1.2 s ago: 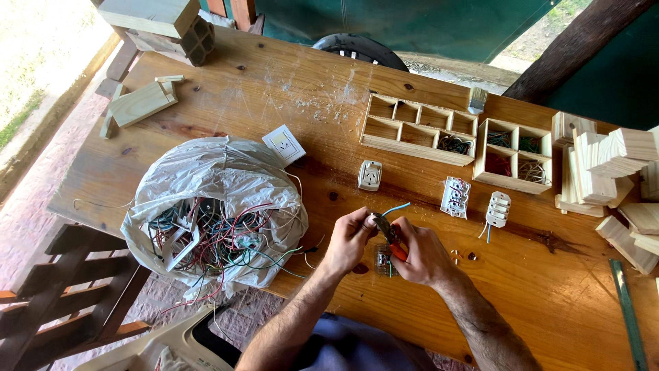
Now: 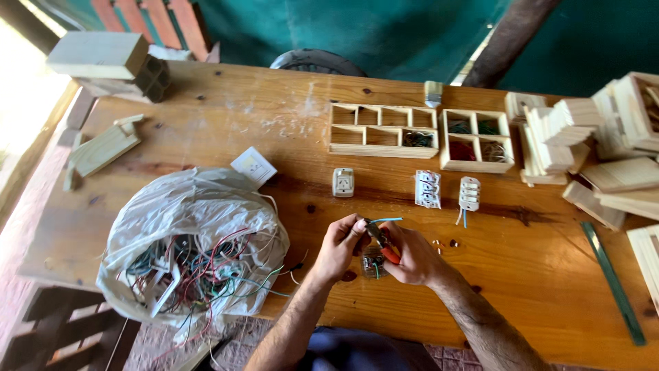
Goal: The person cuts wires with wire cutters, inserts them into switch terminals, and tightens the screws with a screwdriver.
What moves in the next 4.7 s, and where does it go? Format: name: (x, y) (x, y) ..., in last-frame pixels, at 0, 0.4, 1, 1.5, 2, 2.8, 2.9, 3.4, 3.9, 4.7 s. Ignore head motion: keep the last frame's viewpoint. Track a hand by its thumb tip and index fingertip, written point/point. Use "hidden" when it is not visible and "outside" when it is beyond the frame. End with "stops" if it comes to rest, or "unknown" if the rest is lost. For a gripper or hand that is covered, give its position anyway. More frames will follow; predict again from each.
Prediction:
orange-handled wire cutters: (384, 243) (392, 249) (391, 242) (382, 241) (381, 246) (384, 239) (394, 232) (428, 250) (447, 273) (480, 231)
short blue wire piece: (385, 220) (393, 226) (392, 212) (374, 207) (372, 211) (382, 194) (382, 194) (382, 194) (394, 189) (480, 229)
long dark green wire: (280, 294) (283, 293) (284, 291) (282, 288) (281, 285) (277, 283) (280, 278) (293, 258) (303, 243) (303, 243)
left hand: (365, 221)/(371, 236) (375, 226)/(380, 241) (376, 220)/(381, 234) (362, 225)/(365, 226) (355, 234)/(359, 233) (354, 227)/(358, 225) (345, 222)/(349, 219) (344, 203)/(339, 192) (394, 200)/(387, 198) (445, 234)/(447, 230)
right hand: (385, 255)/(380, 242) (396, 260)/(390, 246) (391, 255)/(390, 239) (385, 254)/(380, 239) (390, 260)/(378, 247) (393, 261)/(388, 251) (400, 256)/(395, 245) (423, 270)/(429, 264) (443, 290)/(446, 283) (453, 238)/(455, 226)

